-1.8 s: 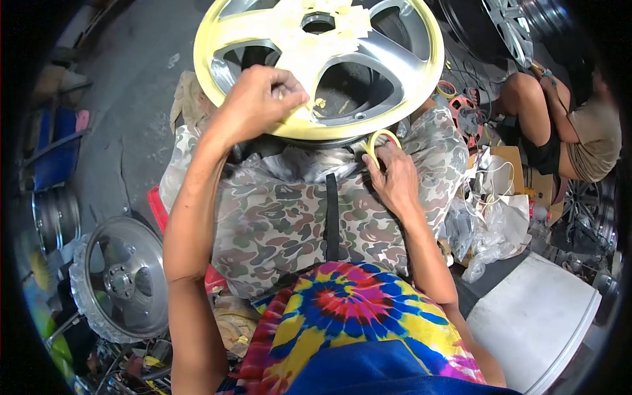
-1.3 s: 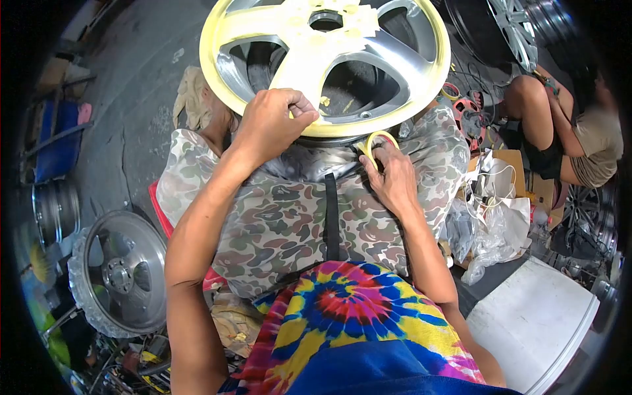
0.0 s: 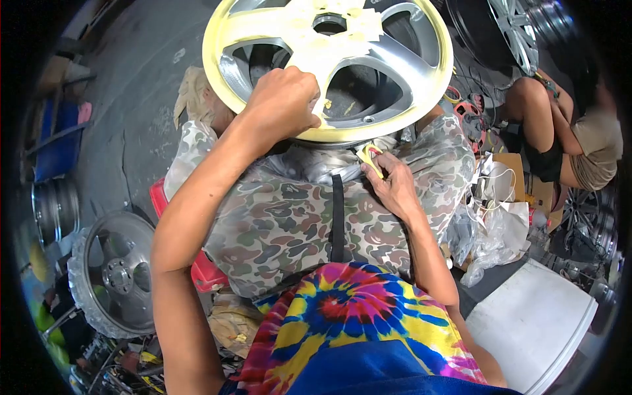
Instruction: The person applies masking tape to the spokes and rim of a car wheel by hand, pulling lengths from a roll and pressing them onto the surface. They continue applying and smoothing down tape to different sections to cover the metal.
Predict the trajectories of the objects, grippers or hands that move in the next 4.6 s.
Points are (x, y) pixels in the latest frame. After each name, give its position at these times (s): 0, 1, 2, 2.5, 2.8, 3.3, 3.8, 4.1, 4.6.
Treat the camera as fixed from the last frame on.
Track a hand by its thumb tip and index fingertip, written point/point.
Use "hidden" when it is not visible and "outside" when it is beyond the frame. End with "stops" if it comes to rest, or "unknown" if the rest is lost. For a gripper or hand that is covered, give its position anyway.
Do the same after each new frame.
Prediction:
silver five-spoke wheel masked with yellow tape: (329, 44) (329, 44) (329, 44) (338, 46) (332, 46) (314, 41) (319, 46) (320, 42) (316, 40)
narrow yellow masking tape roll: (373, 160) (398, 151) hidden hidden hidden hidden (342, 170) (335, 171) (335, 171)
left hand: (313, 115)/(297, 108) (335, 143)/(324, 128) (324, 77)/(314, 71) (236, 76)/(245, 104) (226, 70)/(240, 91) (203, 17)/(200, 34) (194, 25)/(199, 38) (187, 25)/(192, 42) (174, 18)/(182, 26)
right hand: (366, 166)/(373, 161) (397, 161)/(399, 173) (486, 64)/(475, 73) (437, 22)/(437, 37) (431, 21)/(433, 38) (426, 67)/(419, 72) (338, 170)/(345, 172) (361, 163)/(364, 157) (398, 166)/(403, 149)

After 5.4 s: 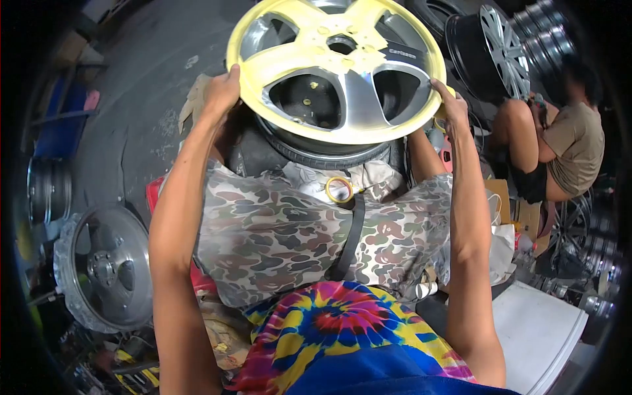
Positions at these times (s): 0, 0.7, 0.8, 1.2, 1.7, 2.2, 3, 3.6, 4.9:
wide yellow masking tape roll: (445, 101) (431, 128) (432, 131) (437, 137) (394, 181) (402, 188) (429, 214) (472, 215) (337, 199)
left hand: (237, 63)/(239, 84) (228, 36)/(227, 54) (230, 37)/(221, 53) (301, 28)/(298, 42) (409, 139)/(400, 124) (418, 134)/(406, 123) (441, 164)/(448, 151) (486, 150)/(498, 133) (335, 63)/(328, 62)
right hand: (432, 81)/(437, 92) (422, 107)/(428, 115) (429, 111)/(431, 117) (425, 143)/(431, 139) (368, 215)/(377, 201) (362, 223)/(378, 210) (459, 167)/(469, 157) (425, 204)/(454, 157) (327, 208)/(321, 199)

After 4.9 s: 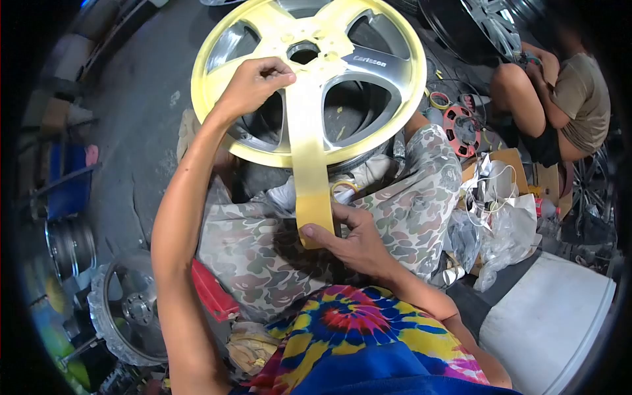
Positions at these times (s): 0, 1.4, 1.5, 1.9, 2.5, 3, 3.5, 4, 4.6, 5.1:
wide yellow masking tape roll: (315, 219) (320, 215) (320, 215) (327, 227) (327, 216) (324, 225) (329, 224) (331, 216) (339, 211) (376, 236)
left hand: (293, 78)/(288, 78) (312, 103)/(322, 84) (314, 99)/(322, 82) (317, 117)/(319, 90) (306, 147)/(317, 97) (322, 145)/(342, 92) (297, 132)/(318, 85) (308, 156)/(311, 150) (303, 159)/(300, 153) (306, 158)/(296, 153)
right hand: (305, 230)/(303, 220) (310, 219)/(310, 213) (310, 219)/(310, 215) (313, 222)/(314, 227) (319, 216)/(313, 212) (310, 225)/(309, 229) (313, 227)/(313, 230) (320, 211)/(323, 229) (329, 218)/(333, 219) (368, 251)/(368, 249)

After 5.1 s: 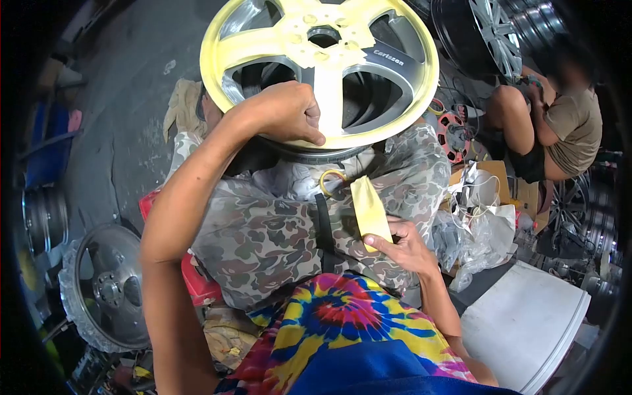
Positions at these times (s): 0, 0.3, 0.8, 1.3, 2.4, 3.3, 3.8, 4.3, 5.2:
wide yellow masking tape roll: (374, 225) (435, 159) (421, 126) (440, 103) (405, 195) (407, 191) (424, 194) (335, 204) (369, 179)
left hand: (315, 138)/(304, 132) (237, 28)/(219, 45) (222, 52)/(218, 70) (227, 82)/(215, 111) (429, 156)/(418, 143) (432, 163)/(428, 149) (498, 160)/(509, 151) (347, 105)/(337, 101) (323, 62)/(313, 57)
right hand: (365, 240)/(364, 238) (442, 146)/(430, 147) (421, 106)/(416, 107) (439, 88)/(436, 89) (389, 212)/(409, 191) (453, 152)/(455, 139) (373, 197)/(400, 176) (330, 225)/(331, 207) (360, 186)/(352, 184)

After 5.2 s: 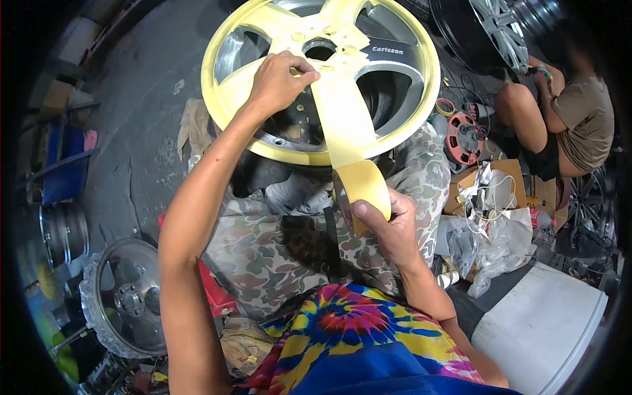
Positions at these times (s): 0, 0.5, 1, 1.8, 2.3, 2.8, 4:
wide yellow masking tape roll: (362, 196) (357, 195) (358, 195) (353, 223) (349, 219) (353, 222) (336, 220)
left hand: (316, 77)/(307, 73) (322, 96)/(324, 83) (323, 92)/(330, 77) (329, 148)/(347, 130) (326, 117)/(332, 92) (326, 97)/(324, 78) (335, 137)/(349, 90)
right hand: (352, 204)/(347, 201) (349, 203)/(345, 202) (357, 206)/(354, 201) (354, 219)/(349, 216) (346, 219)/(343, 215) (347, 222)/(345, 214) (336, 238)/(341, 241)

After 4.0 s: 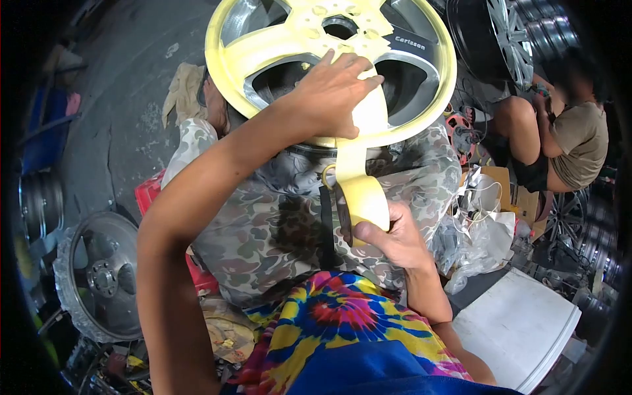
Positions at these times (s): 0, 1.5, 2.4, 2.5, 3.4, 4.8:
narrow yellow masking tape roll: (331, 177) (331, 177) (331, 177) (331, 177) (331, 177) (377, 182)
wide yellow masking tape roll: (362, 209) (347, 199) (407, 236) (415, 222) (375, 160) (375, 160)
left hand: (348, 119)/(372, 74) (344, 135)/(337, 127) unknown
right hand: (348, 226)/(351, 229) (339, 192)/(336, 199) (395, 247)/(396, 242) (404, 233)/(406, 236) (335, 182)/(337, 184) (377, 196)/(376, 191)

